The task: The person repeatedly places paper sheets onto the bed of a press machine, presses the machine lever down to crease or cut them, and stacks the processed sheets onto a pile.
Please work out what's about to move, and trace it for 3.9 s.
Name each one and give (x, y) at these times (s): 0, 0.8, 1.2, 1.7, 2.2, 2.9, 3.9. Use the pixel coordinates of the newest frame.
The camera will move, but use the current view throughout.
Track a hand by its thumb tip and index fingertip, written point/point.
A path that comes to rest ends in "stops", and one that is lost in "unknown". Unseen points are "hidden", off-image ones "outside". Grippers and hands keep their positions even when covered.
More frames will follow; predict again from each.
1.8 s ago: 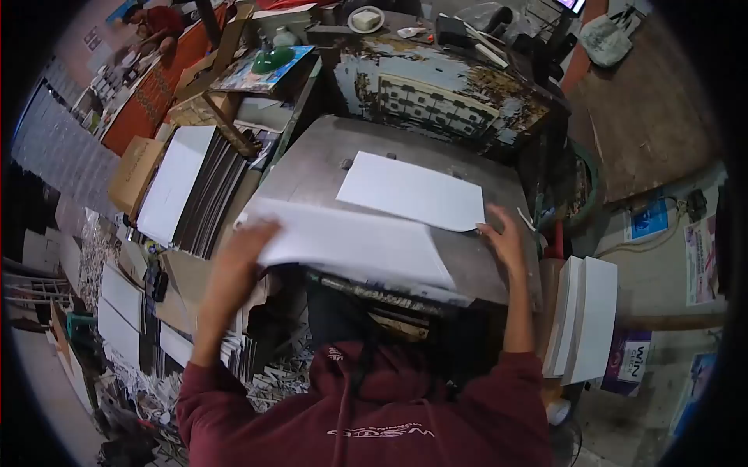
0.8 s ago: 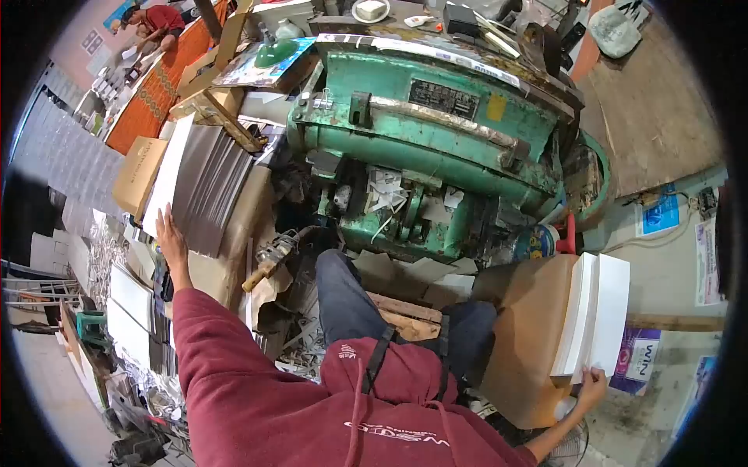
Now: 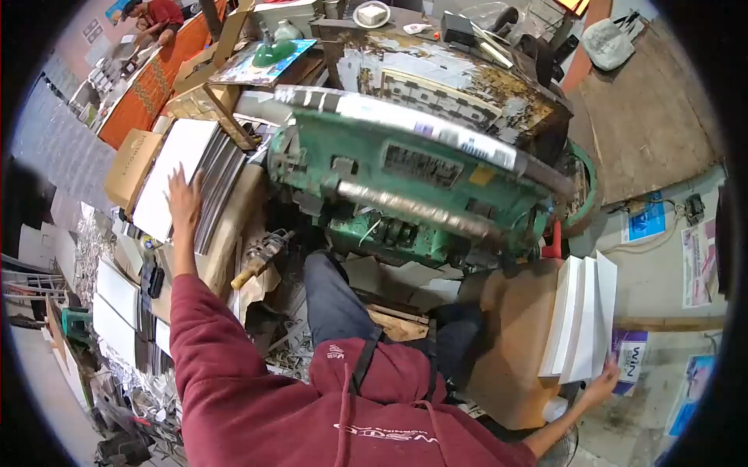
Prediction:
white paper sheet: hidden (399, 239) (225, 116) (172, 176) (174, 175) (174, 175) hidden
white paper sheet: (604, 313) (418, 184) hidden hidden hidden (434, 187) (170, 172)
white paper sheet: hidden (595, 318) (595, 318) (595, 318) (599, 315) (558, 225) hidden
left hand: (199, 174)/(178, 164) (338, 275)/(351, 243) (151, 165)/(159, 145) (172, 227)/(171, 201) (188, 197)/(177, 185) (401, 207)/(388, 171) (163, 227)/(153, 206)
right hand: (610, 365)/(609, 364) (480, 207)/(479, 203) (571, 214)/(589, 201) (570, 368)/(585, 370) (577, 376)/(580, 376) (603, 281)/(600, 275) (576, 345)/(598, 351)

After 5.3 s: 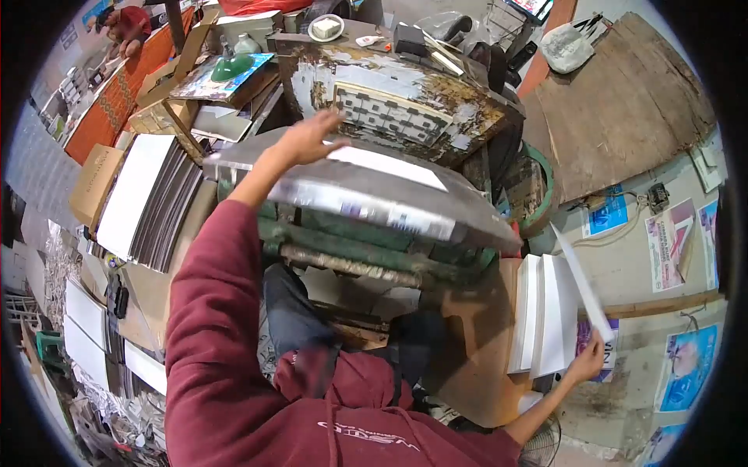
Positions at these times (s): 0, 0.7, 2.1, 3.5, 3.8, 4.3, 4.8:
white paper sheet: (386, 167) (247, 217) (136, 190) (136, 190) (136, 190) hidden hidden
white paper sheet: (583, 284) (371, 189) hidden (368, 165) (255, 63) (135, 193) (135, 192)
white paper sheet: (560, 313) (560, 313) (561, 307) (478, 176) (545, 194) (539, 221) (531, 289)
left hand: (344, 146)/(345, 113) (157, 251)/(170, 208) (227, 187)/(221, 157) (321, 193)/(308, 153) (188, 72)/(197, 57) (138, 235)/(134, 210) (241, 258)/(233, 230)
right hand: (594, 335)/(595, 330) (447, 226)/(459, 204) (547, 365)/(552, 363) (556, 253)/(548, 243) (587, 306)/(585, 294) (592, 321)/(592, 310) (627, 343)/(629, 335)

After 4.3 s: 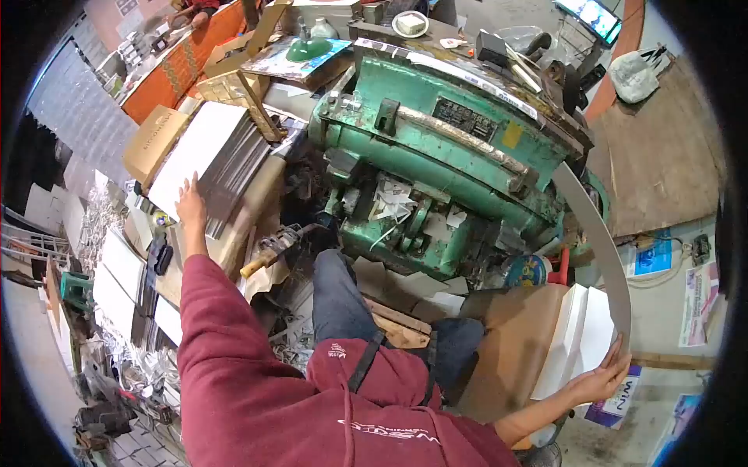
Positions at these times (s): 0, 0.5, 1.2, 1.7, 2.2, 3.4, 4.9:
white paper sheet: (603, 251) (580, 316) (461, 217) (510, 181) (510, 181) (510, 181) (191, 150)
white paper sheet: (595, 333) (595, 333) (595, 333) (595, 333) (595, 333) (653, 310) (514, 219)
left hand: (194, 196)/(194, 172) (303, 237)/(300, 208) (350, 304)/(334, 286) (350, 301)/(337, 279) (356, 293)/(342, 272) (462, 151)/(461, 130) (172, 205)/(173, 179)
right hand: (625, 359)/(627, 349) (649, 389)/(653, 381) (520, 264)/(516, 261) (575, 303)/(597, 293) (564, 395)/(579, 394) (641, 369)/(647, 363) (607, 291)/(602, 286)

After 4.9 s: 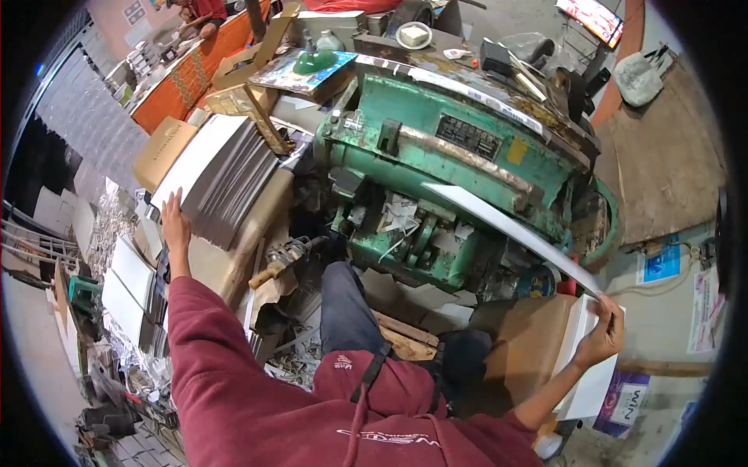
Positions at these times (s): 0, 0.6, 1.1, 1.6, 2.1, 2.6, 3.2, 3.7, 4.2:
white paper sheet: (514, 231) (467, 298) (513, 208) (446, 222) hidden hidden hidden (484, 192) (423, 294)
white paper sheet: (594, 374) (594, 374) (594, 374) (594, 374) (594, 374) (616, 348) (613, 349) (644, 361) (472, 241)
left hand: (177, 213)/(179, 188) (385, 217)/(395, 213) (411, 172)/(433, 151) (359, 260)/(340, 218) (392, 252)/(396, 231) (448, 286)/(458, 269) (435, 288)/(441, 272) (455, 161)/(460, 141) (347, 300)/(384, 284)
right hand: (608, 302)/(604, 296) (567, 282)/(558, 282) (618, 296)/(616, 286) (501, 273)/(500, 268) (582, 370)/(600, 370) (572, 412)/(578, 412) (579, 411)/(579, 410) (627, 389)/(628, 383) (523, 283)/(518, 279)

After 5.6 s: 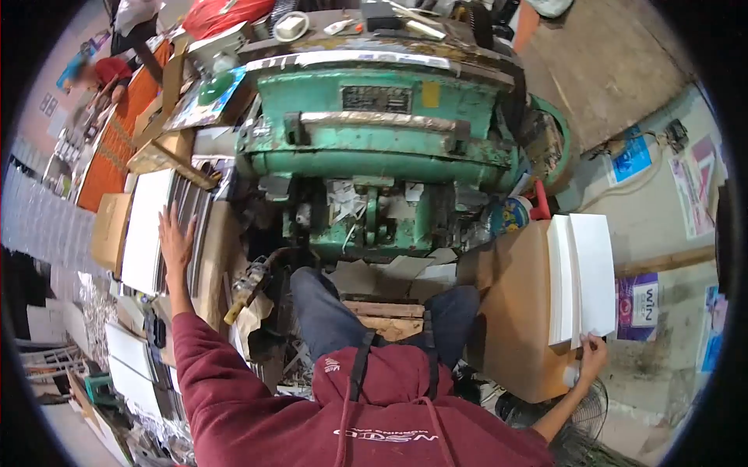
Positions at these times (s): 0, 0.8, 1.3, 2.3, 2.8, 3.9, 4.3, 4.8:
white paper sheet: hidden (381, 175) (297, 275) (144, 227) (143, 230) (143, 230) hidden hidden
white paper sheet: (594, 274) (569, 195) (372, 184) hidden hidden (294, 253) (141, 223) (147, 227)
white paper sheet: hidden (592, 279) (592, 279) (592, 279) (595, 273) (370, 179) hidden hidden
left hand: (192, 220)/(173, 203) (352, 198)/(344, 167) (235, 310)/(248, 278) (160, 259)/(142, 251) (161, 245)/(143, 250) (210, 291)/(228, 261) (144, 280)/(137, 257) (154, 264)/(144, 259)
right hand: (584, 339)/(590, 337) (626, 265)/(622, 254) (451, 194)/(449, 189) (579, 331)/(588, 328) (588, 332)/(589, 330) (443, 204)/(445, 185) (549, 214)/(560, 198) (578, 336)/(588, 334)

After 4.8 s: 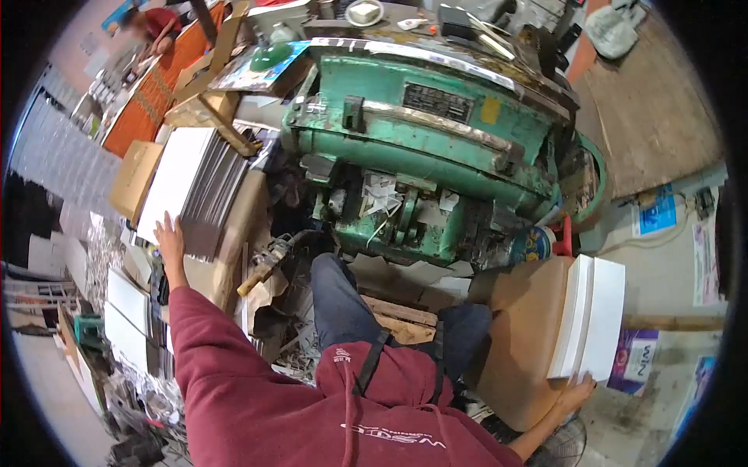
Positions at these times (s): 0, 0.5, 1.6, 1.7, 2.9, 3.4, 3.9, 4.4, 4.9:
white paper sheet: hidden hidden (287, 127) (220, 124) (175, 176) stops
white paper sheet: (604, 318) (612, 319) (465, 194) (464, 187) (580, 316) (509, 179) (455, 190) (440, 147) hidden
left hand: (176, 220)/(165, 212) (178, 215)/(164, 208) (217, 136)/(222, 111) (147, 171)/(151, 147) (309, 240)/(299, 194) (354, 156)/(406, 126) (348, 304)/(332, 276) (371, 315)/(358, 291) (375, 311)/(358, 289)
right hand: (577, 375)/(587, 375) (588, 375)/(590, 375) (554, 238)/(546, 237) (552, 230)/(545, 228) (528, 301)/(532, 299) (619, 257)/(622, 243) (530, 248)/(525, 237) (486, 171)/(493, 142) (546, 201)/(554, 184)

